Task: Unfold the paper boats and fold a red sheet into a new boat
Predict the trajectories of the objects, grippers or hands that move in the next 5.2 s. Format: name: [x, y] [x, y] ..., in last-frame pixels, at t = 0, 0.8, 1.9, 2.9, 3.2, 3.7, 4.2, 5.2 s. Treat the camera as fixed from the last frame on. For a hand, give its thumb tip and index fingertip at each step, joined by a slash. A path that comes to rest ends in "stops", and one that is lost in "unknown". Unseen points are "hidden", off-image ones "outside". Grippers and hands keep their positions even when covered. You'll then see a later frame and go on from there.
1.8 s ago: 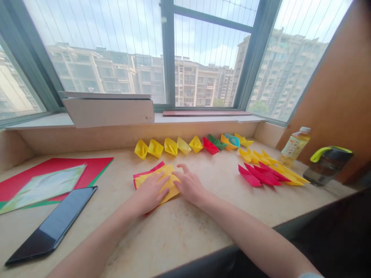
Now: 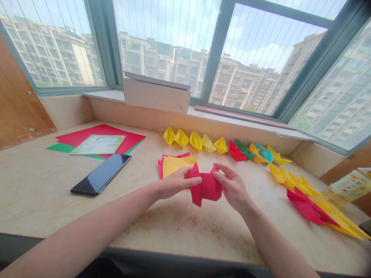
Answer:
long red paper boat: [205, 185] [200, 171] [192, 175] [189, 179] [189, 179] [189, 179] [189, 179] hidden
long yellow paper boat: [278, 175] [278, 175] [278, 175] [285, 171] [197, 155] [195, 163] [194, 162] [182, 177]
left hand: [204, 180]/[207, 179] [195, 161]/[190, 156] [184, 172]/[187, 165] [188, 167]/[192, 165] [185, 155]/[194, 159] [188, 157]/[193, 164] [186, 153]/[189, 147] [177, 163]/[175, 161]
right hand: [215, 174]/[214, 165] [214, 170]/[216, 156] [232, 166]/[230, 162] [267, 162]/[263, 161] [212, 155]/[209, 156] [213, 162]/[210, 161] [213, 162]/[211, 155] [194, 180]/[193, 172]

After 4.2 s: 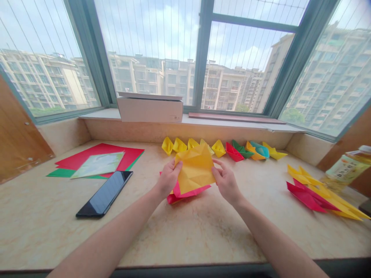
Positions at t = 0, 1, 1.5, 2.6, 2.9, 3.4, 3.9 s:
stack of red and yellow paper sheets: [184, 192] [184, 192] [186, 187] [197, 173] [197, 173] [198, 177] [203, 181]
long yellow paper boat: [195, 169] [185, 185] [184, 186] hidden hidden hidden hidden
left hand: [186, 162]/[188, 155] [178, 172]/[176, 170] [176, 171]/[167, 175] [184, 163]/[185, 155] [187, 166]/[184, 153] [194, 175]/[193, 165] [198, 177]/[200, 170]
right hand: [212, 167]/[210, 160] [197, 187]/[195, 179] [198, 190]/[193, 182] [205, 175]/[206, 159] [207, 172]/[203, 165] [207, 173]/[209, 158] [211, 169]/[210, 164]

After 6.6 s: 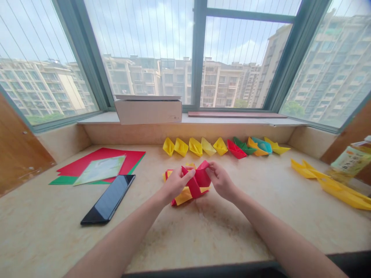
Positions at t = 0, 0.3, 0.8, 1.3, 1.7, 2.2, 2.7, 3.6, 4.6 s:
long red paper boat: [196, 178] [198, 170] [190, 174] [192, 182] [193, 185] [193, 185] [193, 185] [193, 185] hidden
long yellow paper boat: [306, 171] [306, 171] [306, 171] [306, 171] [306, 171] [305, 165] [295, 158] [195, 170] [188, 189]
right hand: [206, 169]/[204, 169] [215, 163]/[212, 163] [203, 174]/[200, 166] [197, 184]/[197, 179] [241, 165]/[240, 167] [296, 170]/[299, 170] [292, 162]/[292, 163] [212, 163]/[211, 163] [199, 177]/[198, 170]

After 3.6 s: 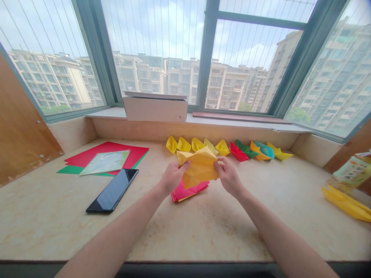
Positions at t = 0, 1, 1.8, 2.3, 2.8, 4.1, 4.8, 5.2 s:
stack of red and yellow paper sheets: [189, 190] [189, 190] [189, 181] [206, 176] [207, 180] [210, 175] [208, 174] [206, 177]
long yellow paper boat: [198, 167] [189, 185] [189, 181] hidden hidden hidden hidden hidden
left hand: [192, 162]/[196, 160] [193, 184]/[194, 177] [188, 173]/[185, 164] [194, 166]/[191, 163] [198, 171]/[199, 165] [194, 168]/[186, 146] [199, 170]/[193, 162] [199, 172]/[199, 167]
right hand: [214, 163]/[213, 163] [200, 175]/[199, 169] [200, 178]/[201, 163] [217, 164]/[224, 149] [213, 165]/[224, 148] [212, 170]/[215, 168] [209, 169]/[213, 158] [210, 168]/[210, 166]

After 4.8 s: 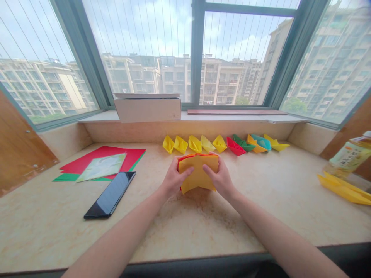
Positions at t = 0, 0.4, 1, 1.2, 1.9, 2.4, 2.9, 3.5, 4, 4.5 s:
stack of red and yellow paper sheets: [198, 172] [198, 175] [201, 167] [200, 165] [195, 171] [198, 174] [196, 174] [195, 170] [192, 165] [199, 171]
large yellow paper boat: [345, 189] [345, 189] [345, 189] [345, 189] [283, 166] [252, 154] [197, 168] [200, 167] [200, 164] [204, 169]
left hand: [195, 168]/[189, 161] [195, 170]/[196, 165] [199, 170]/[200, 163] [199, 169]/[200, 163] [193, 171]/[193, 166] [197, 174]/[196, 169] [190, 164]/[193, 165] [193, 167]/[194, 163] [190, 164]/[188, 159] [197, 171]/[198, 165]
right hand: [204, 166]/[209, 154] [206, 165]/[206, 163] [220, 155]/[219, 156] [221, 154]/[219, 155] unknown

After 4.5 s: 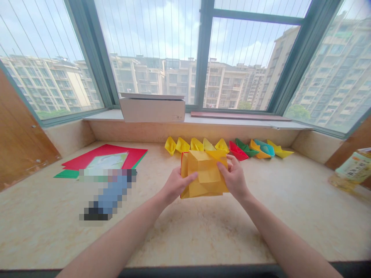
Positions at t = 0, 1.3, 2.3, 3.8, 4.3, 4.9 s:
stack of red and yellow paper sheets: [202, 175] [206, 172] [199, 171] [294, 168] [297, 182] [297, 182]
small red paper boat: [238, 151] [238, 151] [238, 151] [238, 151] [238, 151] [231, 138]
left hand: [199, 174]/[200, 168] [203, 175]/[204, 171] [191, 168]/[178, 148] [190, 170]/[186, 178] [189, 169]/[184, 178] [190, 168]/[189, 170]
right hand: [217, 163]/[220, 158] [212, 166]/[210, 164] [212, 172]/[207, 169] [312, 176]/[308, 180] [252, 165]/[248, 162] [237, 146]/[234, 145]

